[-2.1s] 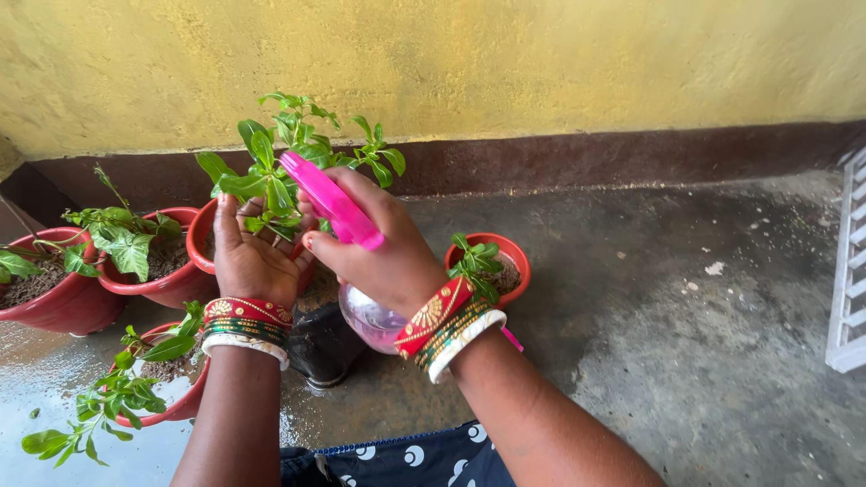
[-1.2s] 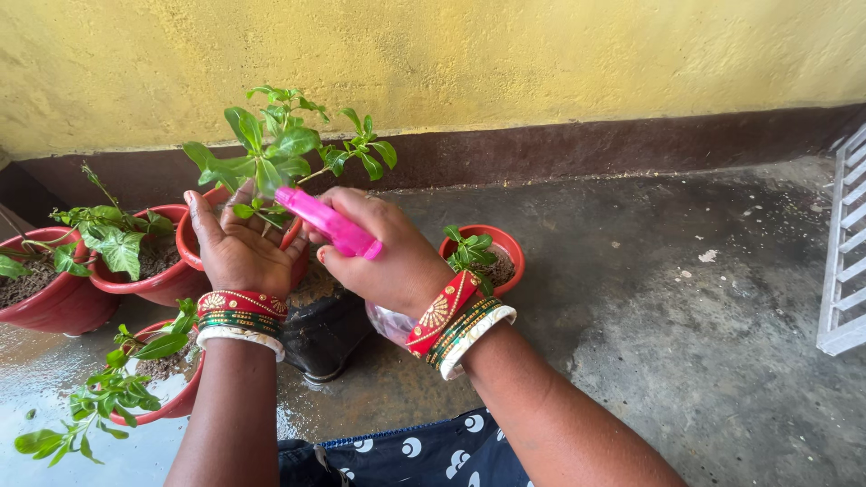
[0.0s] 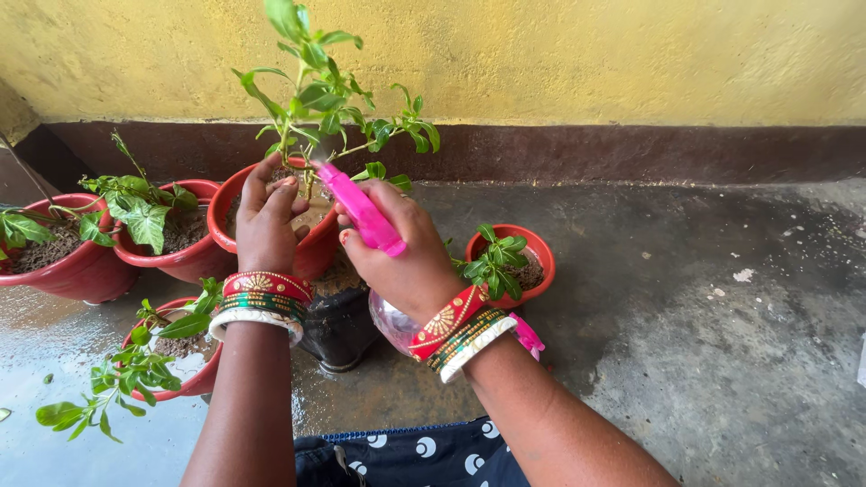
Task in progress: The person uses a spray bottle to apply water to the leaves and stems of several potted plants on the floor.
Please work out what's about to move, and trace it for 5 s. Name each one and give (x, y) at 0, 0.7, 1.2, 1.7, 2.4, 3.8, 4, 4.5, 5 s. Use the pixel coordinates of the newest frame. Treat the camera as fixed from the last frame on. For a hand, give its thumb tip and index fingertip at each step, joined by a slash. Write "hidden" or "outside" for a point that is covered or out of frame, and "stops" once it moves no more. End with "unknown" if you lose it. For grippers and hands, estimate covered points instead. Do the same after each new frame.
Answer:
clear spray bottle with pink trigger head: (383, 241) (386, 247) (391, 241) (394, 233) (419, 234) (430, 225) (427, 225) (424, 231) (418, 239)
left hand: (289, 189)/(276, 161) (351, 172)/(296, 106) (328, 175)/(245, 124) (325, 170)/(267, 106) (338, 218)/(261, 148) (355, 222)/(307, 148) (350, 218)/(295, 145) (346, 216)/(252, 138) (351, 216)/(258, 138)
right hand: (347, 230)/(343, 198) (340, 235)/(342, 195) (345, 229)/(346, 183) (349, 226)/(353, 183) (364, 240)/(372, 195) (379, 226)/(383, 200) (377, 226)/(381, 202) (380, 229)/(381, 208) (368, 240)/(371, 218)

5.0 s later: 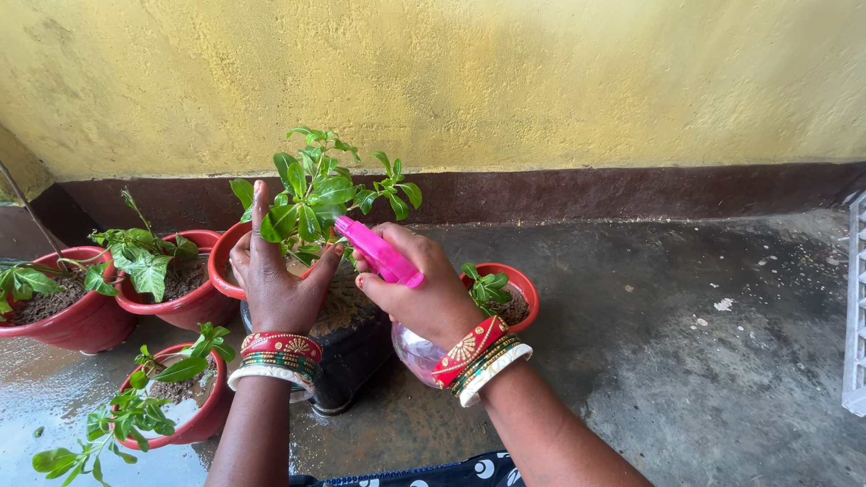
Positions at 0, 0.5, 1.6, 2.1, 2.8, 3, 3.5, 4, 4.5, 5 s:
clear spray bottle with pink trigger head: (401, 275) (397, 280) (370, 276) (378, 267) (382, 294) (395, 286) (420, 288) (411, 302) (413, 298) (412, 305)
left hand: (341, 255)/(256, 187) (339, 253)/(247, 187) (334, 264)/(254, 199) (320, 258)/(255, 208) (334, 254)/(291, 212) (336, 257)/(273, 218) (382, 256)/(379, 238) (349, 256)/(323, 241) (338, 265)/(331, 256) (343, 265)/(346, 268)
right hand: (354, 276)/(357, 257) (356, 286)/(361, 267) (320, 272)/(323, 238) (337, 267)/(341, 237) (342, 293)/(345, 271) (355, 285)/(362, 263) (386, 289)/(395, 264) (383, 308)/(392, 285) (386, 297)/(391, 283) (375, 302)/(379, 287)

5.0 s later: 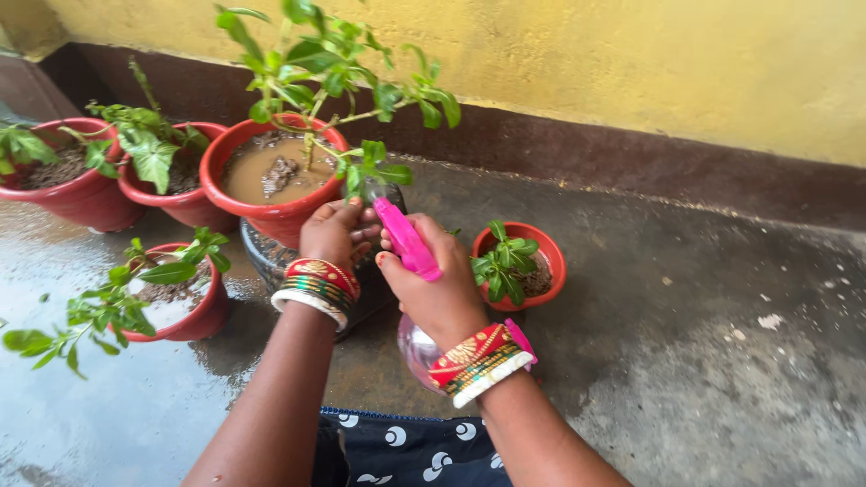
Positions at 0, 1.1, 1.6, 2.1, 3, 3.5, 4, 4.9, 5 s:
clear spray bottle with pink trigger head: (421, 266) (331, 277) (293, 273) (270, 267) (331, 263) (334, 256) (342, 261) (344, 271) (347, 273)
left hand: (356, 200)/(359, 203) (371, 332)/(343, 250) (312, 268)/(305, 223) (305, 260)/(271, 205) (367, 250)/(336, 228) (372, 244)/(350, 231) (373, 247)/(346, 241) (380, 264)/(352, 259) (381, 264)/(358, 257)
right hand: (379, 255)/(386, 238) (256, 285)/(318, 229) (277, 305)/(323, 209) (335, 247)/(325, 247) (413, 142)/(420, 144) (398, 154)/(396, 163) (407, 157)/(382, 162) (406, 159)/(389, 163) (406, 160)/(395, 163)

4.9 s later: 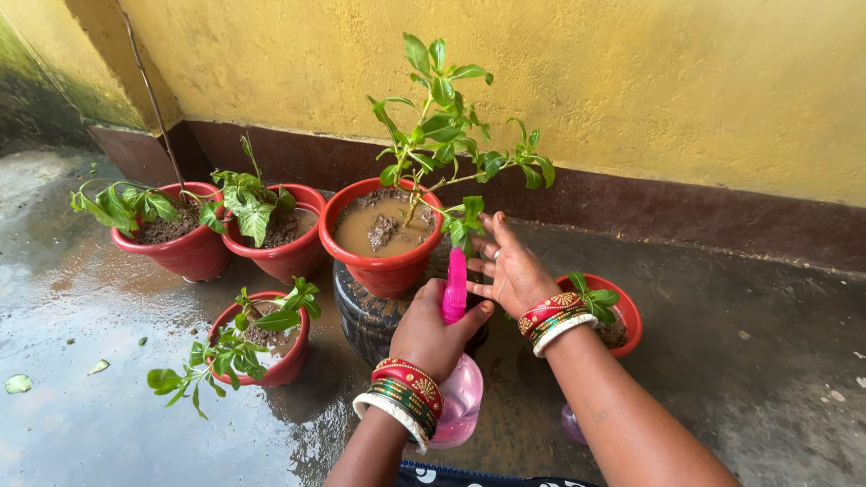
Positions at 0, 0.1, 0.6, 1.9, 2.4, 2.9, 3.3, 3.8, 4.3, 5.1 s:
clear spray bottle with pink trigger head: (453, 315) (456, 317) (456, 313) (444, 310) (447, 305) (452, 307) (433, 301) stops
left hand: (490, 309)/(456, 305) (491, 309)/(462, 303) (491, 301)/(462, 299) (477, 302)/(447, 299) (480, 292)/(453, 289) (484, 300)/(470, 287) (465, 291)/(444, 289) (469, 290)/(451, 287) (469, 293)/(449, 290) (467, 287)/(450, 278)
right hand: (500, 214)/(475, 217) (500, 215)/(480, 217) (498, 219)/(480, 212) (500, 215)/(478, 220) (492, 222)/(463, 219) (498, 217)/(466, 218) (506, 216)/(488, 211) (510, 218)/(497, 215) (494, 215)/(468, 215) (503, 213)/(454, 219)

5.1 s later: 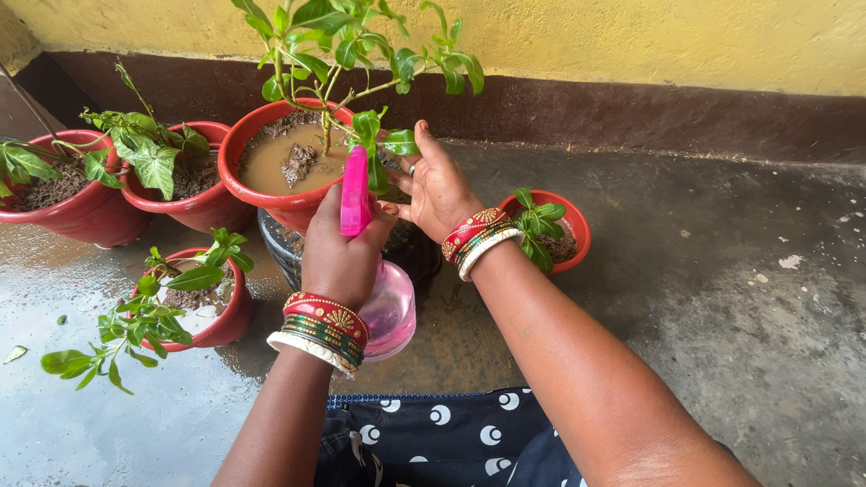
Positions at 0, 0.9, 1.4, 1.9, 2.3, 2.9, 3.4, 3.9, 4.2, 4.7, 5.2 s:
clear spray bottle with pink trigger head: (355, 231) (362, 226) (356, 230) (345, 226) (341, 239) (367, 236) (396, 196) (439, 201) (432, 208) (428, 202) (425, 170)
left hand: (389, 209)/(371, 201) (394, 203)/(378, 199) (392, 206)/(369, 199) (381, 204)/(362, 186) (375, 198)/(336, 191) (393, 254)/(344, 164) (317, 218)/(377, 209) (335, 179)/(347, 173) (323, 161)/(304, 135) (342, 126)/(336, 118) (304, 65)/(278, 123)
right hand: (425, 120)/(375, 135) (415, 124)/(369, 151) (424, 120)/(377, 140) (416, 125)/(382, 141) (368, 253)/(352, 202) (364, 250)/(362, 160) (346, 219)/(359, 147) (384, 206)/(401, 184) (377, 215)/(391, 159) (377, 208)/(392, 145) (361, 180)/(380, 80)

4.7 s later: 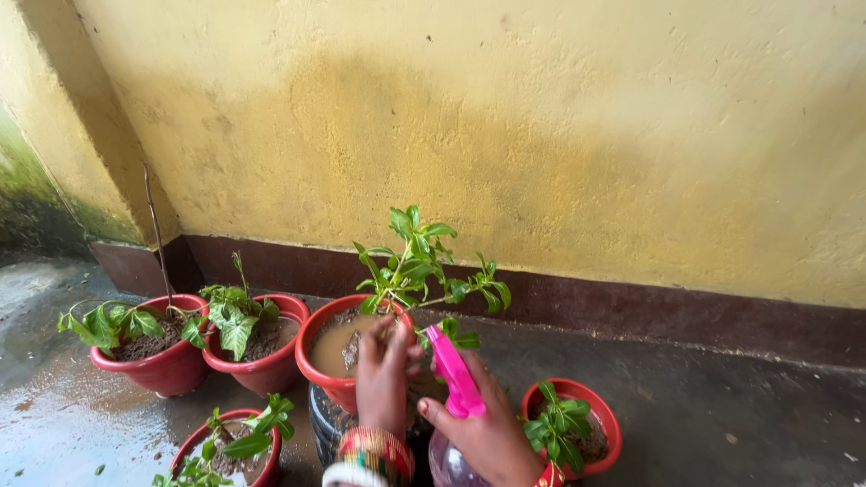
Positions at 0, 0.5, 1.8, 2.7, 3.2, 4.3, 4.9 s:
clear spray bottle with pink trigger head: (464, 402) (463, 384) (451, 370) (453, 378) (461, 363) (460, 366) (468, 353)
left hand: (400, 329)/(394, 318) (377, 282)/(348, 315) (387, 281)/(361, 265) (373, 286)/(380, 272) (388, 288)/(377, 268) (369, 257)/(390, 254) (357, 298)/(328, 246)
right hand: (422, 405)/(438, 350) (414, 390)/(435, 315) (417, 382)/(425, 337) (420, 390)/(420, 332) (432, 374)/(441, 320) (429, 375)/(433, 321) (438, 368)/(445, 325)

